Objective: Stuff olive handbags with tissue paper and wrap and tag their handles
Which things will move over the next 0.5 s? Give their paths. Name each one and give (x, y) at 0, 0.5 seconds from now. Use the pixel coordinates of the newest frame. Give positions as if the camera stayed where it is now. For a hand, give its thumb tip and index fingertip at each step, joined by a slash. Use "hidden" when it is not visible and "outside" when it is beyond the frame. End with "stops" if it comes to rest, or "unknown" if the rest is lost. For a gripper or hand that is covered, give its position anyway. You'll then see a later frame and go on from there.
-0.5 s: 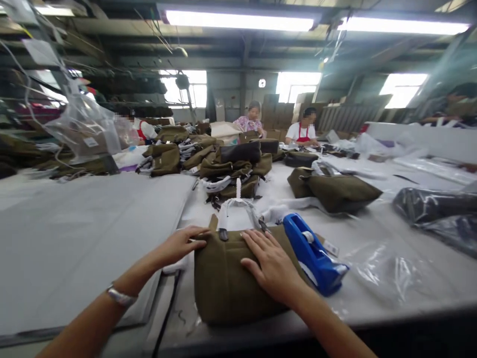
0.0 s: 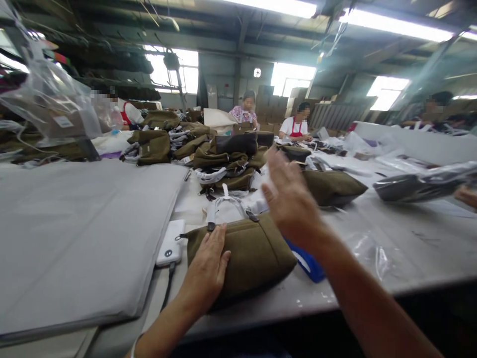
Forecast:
left hand: (227, 252)/(228, 225) (188, 248)/(175, 226)
right hand: (254, 194)/(254, 170) (214, 198)/(221, 168)

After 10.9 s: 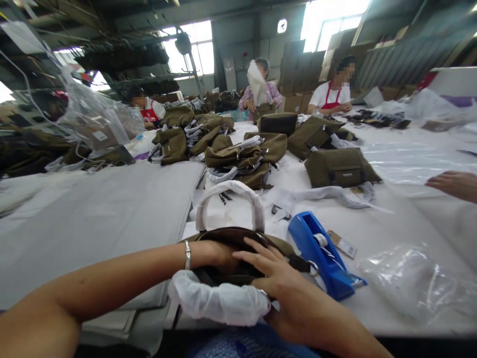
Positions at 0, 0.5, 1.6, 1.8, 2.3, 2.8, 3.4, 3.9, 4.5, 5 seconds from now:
olive handbag with white-wrapped handles: (242, 261) (243, 255) (227, 260) (225, 274) (233, 271) (235, 267) (228, 260) (225, 268) (231, 268) (235, 261)
coiled black strap: hidden hidden (189, 195) (191, 206) (220, 229) stops
right hand: (269, 308)/(243, 305) (273, 296)/(245, 287) (272, 302)/(244, 291) (269, 307)/(246, 304) (270, 309)/(246, 308) (265, 316)/(236, 284) (206, 265)/(195, 257) (218, 259)/(208, 262) (230, 262)/(219, 268) (228, 253)/(215, 253)

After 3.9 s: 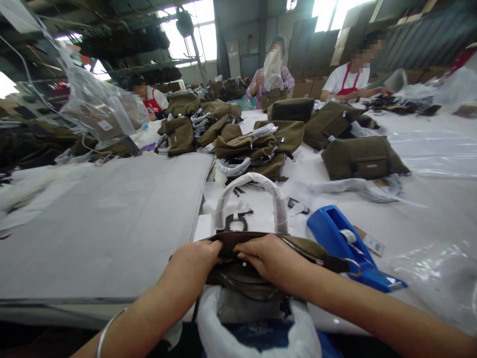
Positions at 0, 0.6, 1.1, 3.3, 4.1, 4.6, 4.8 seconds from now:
olive handbag with white-wrapped handles: (250, 265) (255, 264) (259, 257) (257, 243) (257, 228) stops
left hand: (215, 259)/(218, 257) (212, 242)/(218, 246) (221, 234)/(219, 237) (236, 225)/(231, 220) unknown
right hand: (242, 254)/(231, 258) (255, 258)/(242, 264) (252, 248)/(238, 249) (256, 239)/(244, 246) (239, 213)/(241, 217) (248, 209)/(238, 209) (249, 213)/(240, 214)

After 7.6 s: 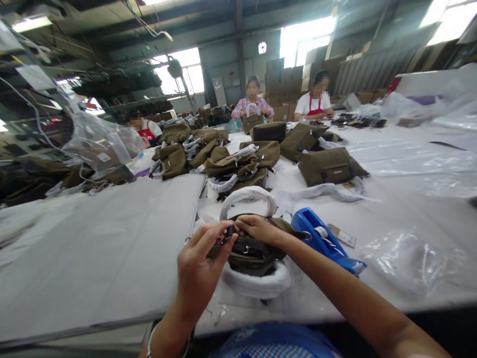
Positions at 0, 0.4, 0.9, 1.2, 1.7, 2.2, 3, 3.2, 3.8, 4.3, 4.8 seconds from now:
olive handbag with white-wrapped handles: (253, 249) (252, 253) (253, 253) (252, 252) (253, 252) (254, 251) (251, 253) (248, 253) (246, 254) stops
small dark leather tag with metal clip: (228, 233) (226, 241) (220, 237) (222, 234) (222, 234) (225, 234) (235, 239) (239, 235) (239, 237) (237, 241) (234, 239)
left hand: (230, 238)/(232, 226) (228, 244)/(234, 235) (226, 239)/(223, 233) (224, 236)/(221, 231) (224, 237)/(222, 230) (226, 239)/(225, 230) (235, 235)/(235, 235) (236, 234)/(239, 229) (237, 236)/(242, 232) (237, 239)/(241, 234) (233, 232)/(234, 232)
right hand: (233, 223)/(240, 232) (233, 224)/(238, 236) (237, 241)/(242, 248) (237, 243)/(248, 248) (238, 241)/(248, 246) (237, 238)/(248, 242) (246, 235)/(233, 240) (254, 235)/(232, 225) (246, 229)/(236, 222) (239, 236)/(234, 234) (238, 231)/(239, 226)

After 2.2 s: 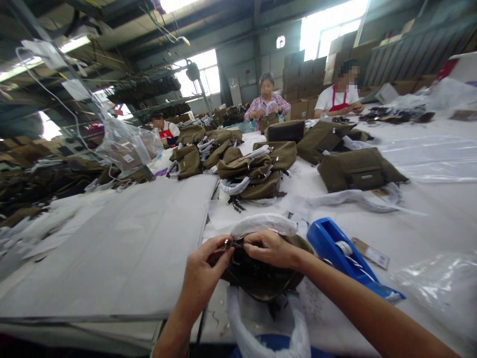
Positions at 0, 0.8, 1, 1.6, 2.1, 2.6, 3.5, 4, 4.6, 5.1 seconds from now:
olive handbag with white-wrapped handles: (263, 266) (260, 269) (257, 267) (254, 268) (253, 269) (250, 270) (249, 270) (249, 272) (248, 268) (250, 266)
small dark leather tag with metal clip: (232, 245) (242, 251) (248, 246) (248, 249) (245, 253) (242, 250) (241, 250) (242, 251) (240, 248) (243, 246)
left hand: (233, 251)/(233, 240) (243, 247)/(243, 247) (244, 245)/(248, 239) (245, 247)/(250, 243) (245, 250)/(249, 244) (240, 244)/(242, 243) (242, 249)/(241, 242) (240, 250)/(240, 243) (235, 244)/(243, 241) (239, 247)/(246, 245)
right hand: (245, 250)/(257, 255) (255, 247)/(240, 251) (264, 247)/(241, 234) (255, 240)/(245, 232) (247, 248)/(242, 246) (247, 242)/(247, 237) (246, 246)/(244, 245) (249, 246)/(243, 251) (249, 245)/(244, 247) (249, 243)/(245, 243)

